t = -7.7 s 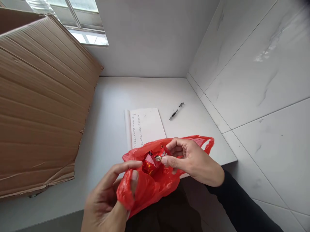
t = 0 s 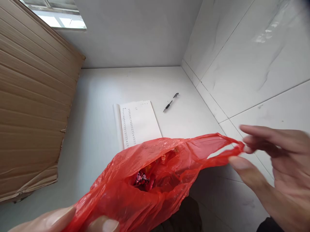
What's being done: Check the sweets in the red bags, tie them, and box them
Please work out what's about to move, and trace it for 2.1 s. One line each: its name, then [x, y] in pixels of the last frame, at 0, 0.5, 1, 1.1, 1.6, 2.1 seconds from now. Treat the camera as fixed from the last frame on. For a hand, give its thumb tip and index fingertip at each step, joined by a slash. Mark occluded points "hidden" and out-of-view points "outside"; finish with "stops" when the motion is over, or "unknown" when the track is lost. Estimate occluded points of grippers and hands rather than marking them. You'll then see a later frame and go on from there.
red plastic bag of sweets: hidden [143, 185] [152, 180] [157, 182] [156, 184] [154, 184]
red and gold snack packet: hidden [145, 164] [152, 160] [152, 159] [147, 168] [147, 169]

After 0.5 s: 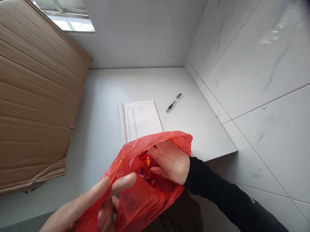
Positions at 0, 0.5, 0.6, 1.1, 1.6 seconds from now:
red plastic bag of sweets: [145, 180] [155, 175] [159, 177] [158, 178] [156, 178]
red and gold snack packet: [148, 161] [155, 156] [154, 155] [150, 163] [150, 164]
right hand: [151, 168]/[144, 150] [149, 150]/[162, 160] [152, 146]/[155, 154] [151, 159]/[150, 159] [151, 166]/[152, 161]

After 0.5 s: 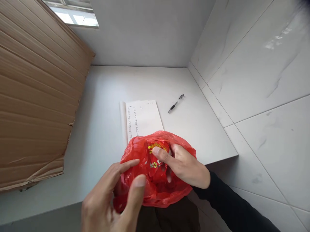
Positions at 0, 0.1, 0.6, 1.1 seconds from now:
red and gold snack packet: [158, 158] [157, 156] [153, 165] [153, 166]
left hand: [141, 176]/[139, 166] [153, 174]/[146, 170] [140, 165]/[141, 164] [140, 166]/[141, 168]
right hand: [153, 152]/[165, 162] [155, 148]/[158, 156] [155, 161]/[153, 160] [154, 169]/[155, 162]

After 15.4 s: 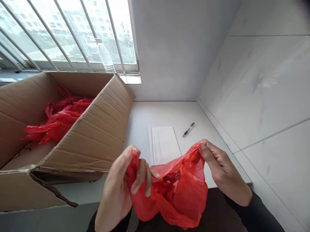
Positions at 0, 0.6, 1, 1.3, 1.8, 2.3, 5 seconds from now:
red plastic bag of sweets: [172, 190] [140, 145] [134, 139] [138, 138] [149, 144] [146, 147] hidden
knotted red plastic bag of sweets: [61, 128] [61, 128] [61, 128] [61, 128] [61, 128] [61, 128] [157, 149]
left hand: [131, 152]/[141, 165] [127, 134]/[141, 141] unknown
right hand: [199, 145]/[201, 162] [139, 146]/[140, 130] [142, 135]/[132, 129] [144, 127]/[135, 115] [153, 122]/[144, 127] [149, 136]/[147, 136] [167, 132]/[162, 129]

